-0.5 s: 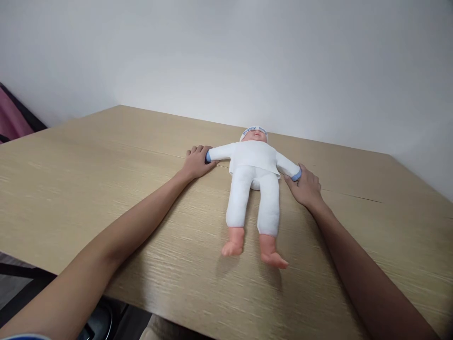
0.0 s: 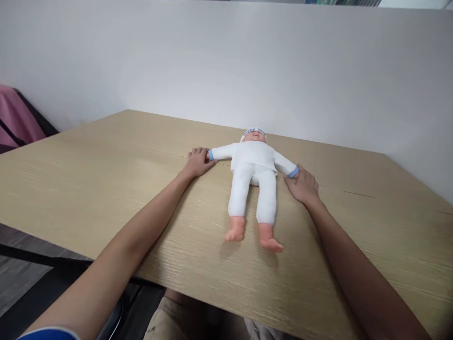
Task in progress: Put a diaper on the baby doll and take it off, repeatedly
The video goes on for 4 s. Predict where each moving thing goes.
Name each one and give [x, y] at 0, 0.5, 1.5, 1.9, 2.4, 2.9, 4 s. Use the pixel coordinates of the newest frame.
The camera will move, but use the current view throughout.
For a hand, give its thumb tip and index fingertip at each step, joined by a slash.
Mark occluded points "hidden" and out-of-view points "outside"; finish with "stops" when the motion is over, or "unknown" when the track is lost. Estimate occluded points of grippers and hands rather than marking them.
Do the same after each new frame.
white diaper with orange print: [265, 332] [265, 332] outside outside outside [235, 325] [238, 319]
left hand: [216, 160]/[210, 151] [207, 167]/[201, 150] outside outside outside/[240, 321] [198, 316]/[205, 301] [278, 221]/[283, 205]
right hand: [285, 175]/[298, 165] [288, 195]/[305, 177] unknown

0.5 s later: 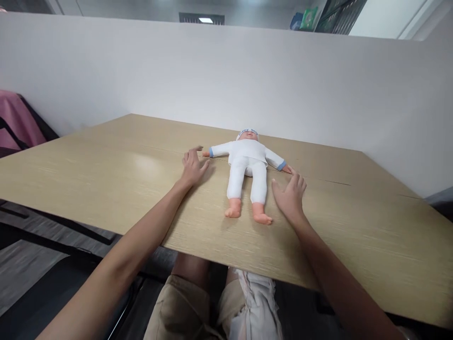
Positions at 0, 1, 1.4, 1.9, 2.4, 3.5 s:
white diaper with orange print: [256, 307] outside outside [241, 318] [235, 273] [238, 270]
left hand: [209, 160]/[203, 147] [254, 333]/[256, 325] outside/[242, 290] [236, 307]/[240, 274] [209, 258]/[213, 253] [267, 192]/[270, 182]

